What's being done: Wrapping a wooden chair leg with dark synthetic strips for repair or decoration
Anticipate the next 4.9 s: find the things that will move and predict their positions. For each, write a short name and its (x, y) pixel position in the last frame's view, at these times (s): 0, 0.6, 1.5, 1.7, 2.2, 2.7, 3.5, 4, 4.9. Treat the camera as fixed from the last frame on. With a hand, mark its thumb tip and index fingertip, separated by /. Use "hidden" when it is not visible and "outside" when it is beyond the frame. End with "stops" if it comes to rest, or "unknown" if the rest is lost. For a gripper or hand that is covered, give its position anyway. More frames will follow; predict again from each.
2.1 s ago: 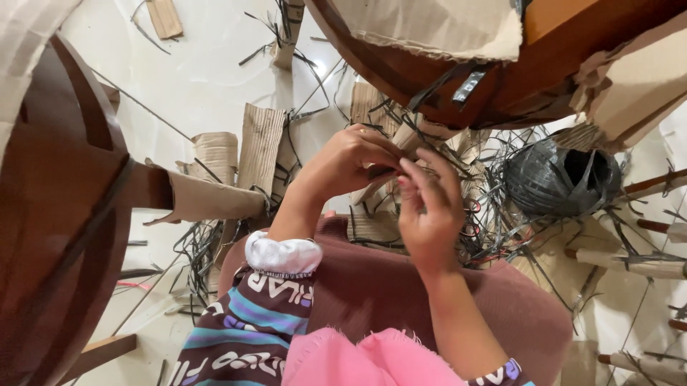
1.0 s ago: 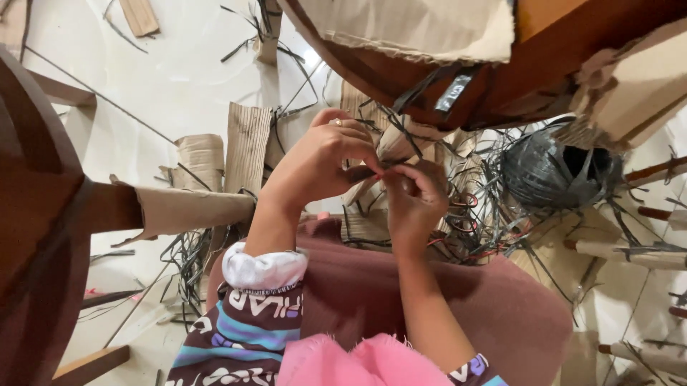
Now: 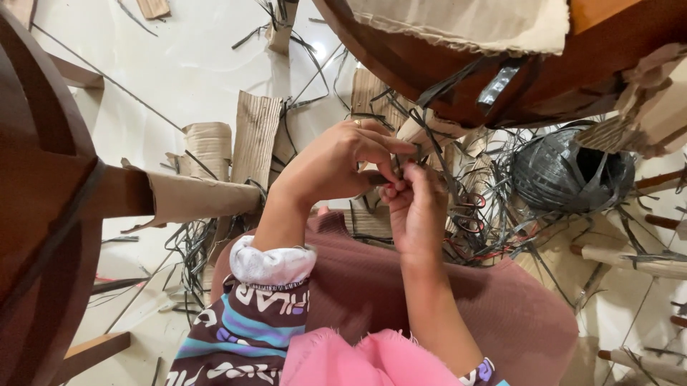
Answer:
black plastic strip: (395, 169) (401, 148) (397, 147) (398, 148) stops
left hand: (391, 183)/(394, 182) (382, 137)/(385, 135) (390, 99)/(387, 128) (380, 133)/(384, 148) (396, 151)/(396, 150) (402, 162)/(401, 158) (395, 160)/(391, 155) (390, 149)/(385, 154) (390, 158)/(383, 151)
right hand: (409, 162)/(407, 179) (417, 180)/(414, 161) (410, 181)/(396, 184) (406, 184)/(394, 182) (381, 194)/(367, 188) (342, 200)/(344, 188) (397, 156)/(392, 162) (390, 162)/(395, 158) (402, 161)/(412, 156)

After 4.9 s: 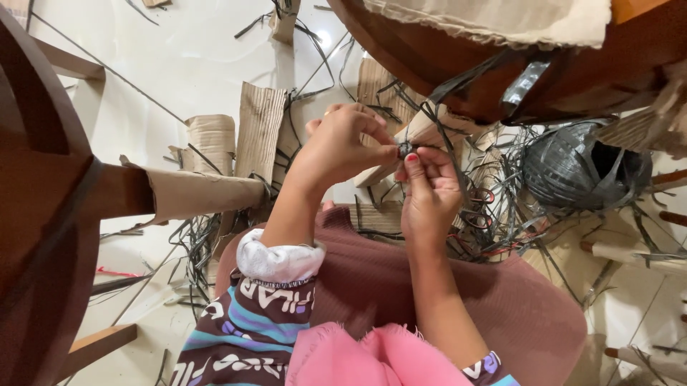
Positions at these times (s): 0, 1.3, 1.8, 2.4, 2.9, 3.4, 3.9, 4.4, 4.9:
thin black plastic strip: hidden hidden hidden hidden hidden hidden (393, 201) (433, 162) (495, 181)
left hand: (399, 155)/(391, 147) (402, 128)/(398, 126) (390, 115)/(389, 111) (403, 138)/(401, 138) (397, 123)/(396, 120) (357, 161)/(355, 144) (346, 184)/(366, 194) (344, 159)/(355, 156) (347, 159)/(346, 151)
right hand: (411, 157)/(421, 152) (403, 173)/(399, 171) (405, 196)/(398, 205) (413, 182)/(407, 173) (407, 175)/(397, 190) (456, 217)/(457, 210) (395, 203)/(397, 205) (433, 171)/(441, 164) (537, 165)/(535, 164)

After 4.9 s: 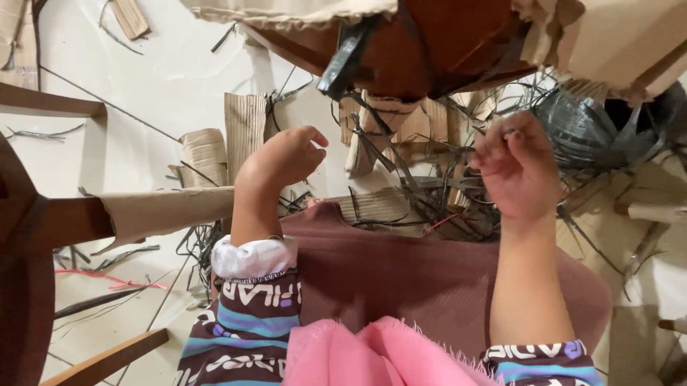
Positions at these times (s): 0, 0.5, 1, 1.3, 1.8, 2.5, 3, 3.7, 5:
thin black plastic strip: (468, 159) (404, 189) (372, 213) (389, 197) (403, 134) (379, 133) (369, 171) (369, 183) (371, 177)
left hand: (320, 157)/(321, 148) (390, 189)/(395, 182) (372, 201)/(360, 217) (335, 185)/(327, 197) (337, 135)/(334, 112) (351, 126)/(360, 120) (343, 182)/(341, 183) (368, 180)/(377, 183) (363, 180)/(369, 185)
right hand: (510, 134)/(510, 133) (418, 193)/(419, 186) (373, 222)/(368, 226) (439, 206)/(438, 215) (469, 152)/(467, 149) (401, 132)/(401, 128) (390, 164)/(388, 163) (361, 193)/(359, 192) (368, 182)/(373, 182)

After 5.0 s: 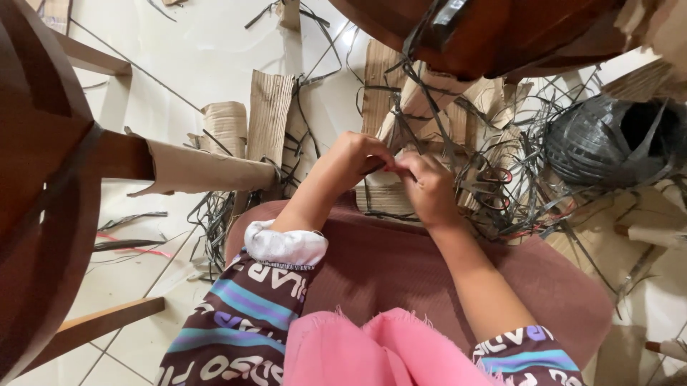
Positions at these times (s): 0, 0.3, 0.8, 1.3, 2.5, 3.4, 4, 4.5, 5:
thin black plastic strip: (395, 162) (392, 156) (389, 165) (393, 149) (410, 146) (407, 155) (404, 152) stops
left hand: (388, 164)/(394, 168) (386, 148)/(387, 141) (399, 171)/(397, 169) (346, 126)/(363, 138) (412, 144)/(404, 148) (409, 152)/(403, 152) (408, 153)/(403, 153) (405, 154)/(401, 158) (412, 151)/(410, 148)
right hand: (390, 167)/(396, 167) (399, 163)/(390, 164) (396, 165)/(395, 164) (406, 159)/(415, 159) (428, 152)/(426, 147) (423, 153)/(417, 153) (408, 147)/(413, 145) (404, 143)/(410, 142) (411, 145)/(408, 139)

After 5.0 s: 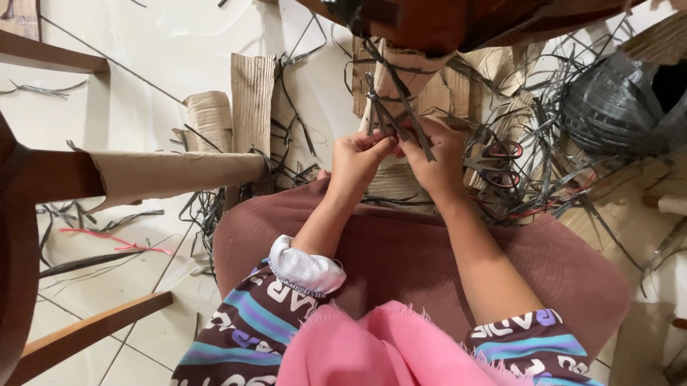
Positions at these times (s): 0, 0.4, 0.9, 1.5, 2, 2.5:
thin black plastic strip: (393, 135) (394, 132) (390, 127) (379, 136) stops
black plastic strip: hidden hidden hidden (415, 202) (403, 200) (436, 137)
left hand: (399, 136)/(399, 132) (391, 139)/(393, 137) (379, 141)/(384, 143) (375, 194)/(393, 191) (382, 203)/(385, 206) (402, 184)/(392, 153)
right hand: (397, 131)/(392, 124) (405, 125)/(399, 124) (397, 114)/(398, 116) (466, 167)/(464, 157) (409, 187)/(429, 192) (454, 122)/(457, 131)

